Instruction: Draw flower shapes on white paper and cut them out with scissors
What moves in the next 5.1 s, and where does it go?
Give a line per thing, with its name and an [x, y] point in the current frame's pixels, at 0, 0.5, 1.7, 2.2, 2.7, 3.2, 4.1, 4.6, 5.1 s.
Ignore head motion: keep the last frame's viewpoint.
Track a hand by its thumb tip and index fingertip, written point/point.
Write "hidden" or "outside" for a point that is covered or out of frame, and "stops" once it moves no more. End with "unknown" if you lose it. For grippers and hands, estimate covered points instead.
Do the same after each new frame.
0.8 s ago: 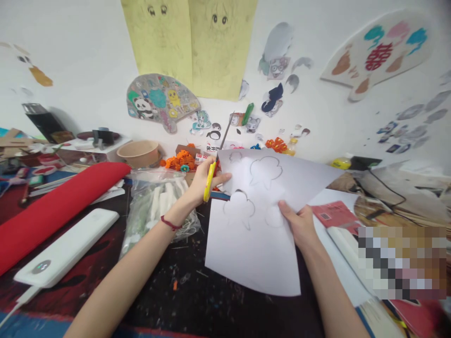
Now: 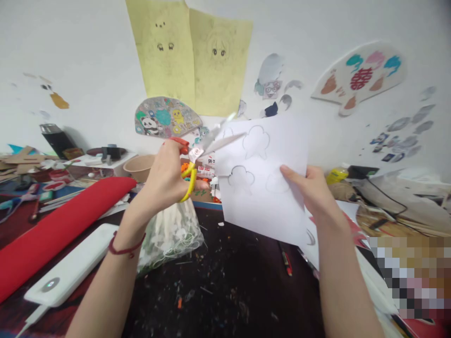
scissors with red and yellow handles: [197, 154] [215, 181] [227, 184] [229, 187] stops
white paper sheet with flower outlines: [261, 178] [276, 178] [269, 181] stops
left hand: [204, 179]/[190, 151] [215, 193]/[204, 180] [231, 194]/[217, 188] [233, 197]/[218, 193] [232, 197]/[215, 194] [233, 199]/[217, 197] [229, 200]/[218, 199] [233, 198]/[217, 197] [234, 200]/[221, 197]
right hand: [281, 168]/[281, 168] [297, 167]/[296, 168] [293, 172]/[295, 172] [293, 172]/[296, 172] [294, 172]/[299, 168] [293, 172]/[298, 168] [292, 173]/[299, 169] [293, 173]/[300, 168] [290, 174]/[294, 174]

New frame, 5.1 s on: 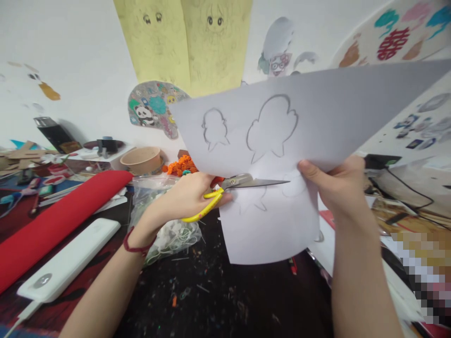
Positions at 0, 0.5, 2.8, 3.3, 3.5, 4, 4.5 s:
scissors with red and yellow handles: [227, 183] [216, 225] [180, 226] [177, 224] [163, 220] [145, 226] [158, 212]
white paper sheet with flower outlines: [275, 172] [258, 226] [273, 247] [256, 259] [247, 230] [220, 205] [227, 184]
left hand: [230, 195]/[216, 191] [213, 239]/[208, 229] [214, 222]/[202, 208] [206, 218]/[192, 218] [194, 210]/[179, 218] [180, 208]/[167, 205] [186, 202]/[173, 204]
right hand: [297, 164]/[302, 165] [273, 210]/[273, 204] unknown

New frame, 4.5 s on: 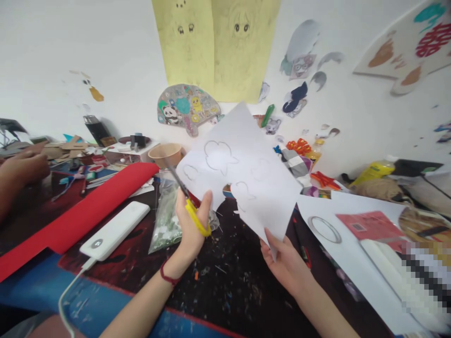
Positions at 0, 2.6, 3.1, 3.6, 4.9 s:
scissors with red and yellow handles: [188, 195] hidden hidden [219, 204] hidden
white paper sheet with flower outlines: [248, 177] [267, 211] [257, 225] [263, 210] [268, 214]
right hand: [264, 228]/[266, 222] [270, 232]/[272, 227] [267, 238]/[266, 234] [273, 236]/[272, 229] [271, 234]/[271, 228]

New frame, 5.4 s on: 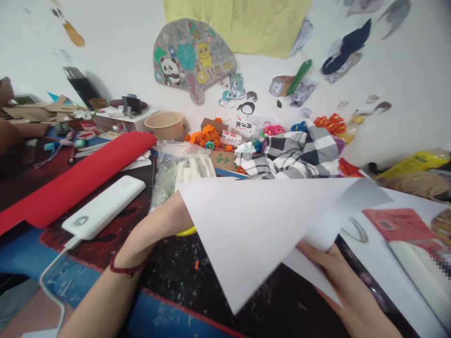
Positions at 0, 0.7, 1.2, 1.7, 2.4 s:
scissors with red and yellow handles: hidden [226, 188] [229, 190] [231, 188] [222, 201]
white paper sheet with flower outlines: [278, 218] [289, 197] [291, 198] [293, 193] [302, 207]

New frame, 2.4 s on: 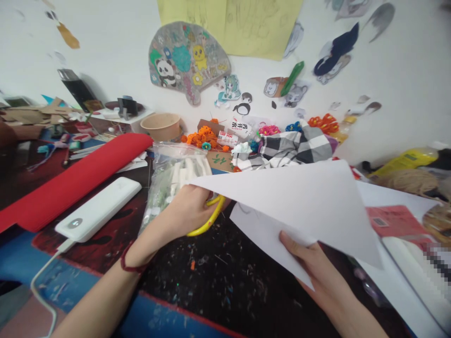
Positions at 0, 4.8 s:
white paper sheet with flower outlines: [296, 205] [290, 196]
right hand: [280, 230]/[278, 218] [298, 225]/[300, 208]

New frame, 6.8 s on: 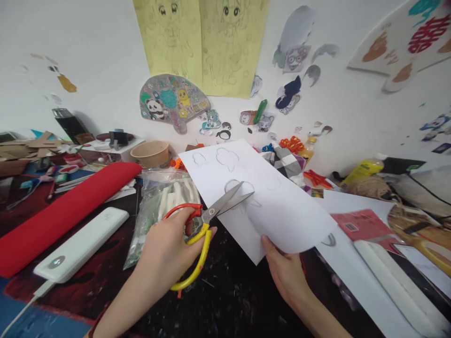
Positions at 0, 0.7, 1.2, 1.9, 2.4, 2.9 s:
scissors with red and yellow handles: [209, 215] [194, 201] [196, 211] [210, 223] [202, 223] [203, 225]
white paper sheet with flower outlines: [257, 195] [248, 215] [264, 244] [245, 226] [236, 249] [237, 250]
left hand: [212, 227]/[194, 229] [215, 212]/[200, 212] [211, 230]/[203, 217] [219, 231]/[205, 228] [218, 230]/[204, 224] [219, 232]/[203, 228]
right hand: [265, 235]/[273, 215] [252, 249]/[249, 230] [373, 217]/[287, 206] [262, 223]/[262, 204] [220, 234]/[215, 214] [233, 237]/[229, 219]

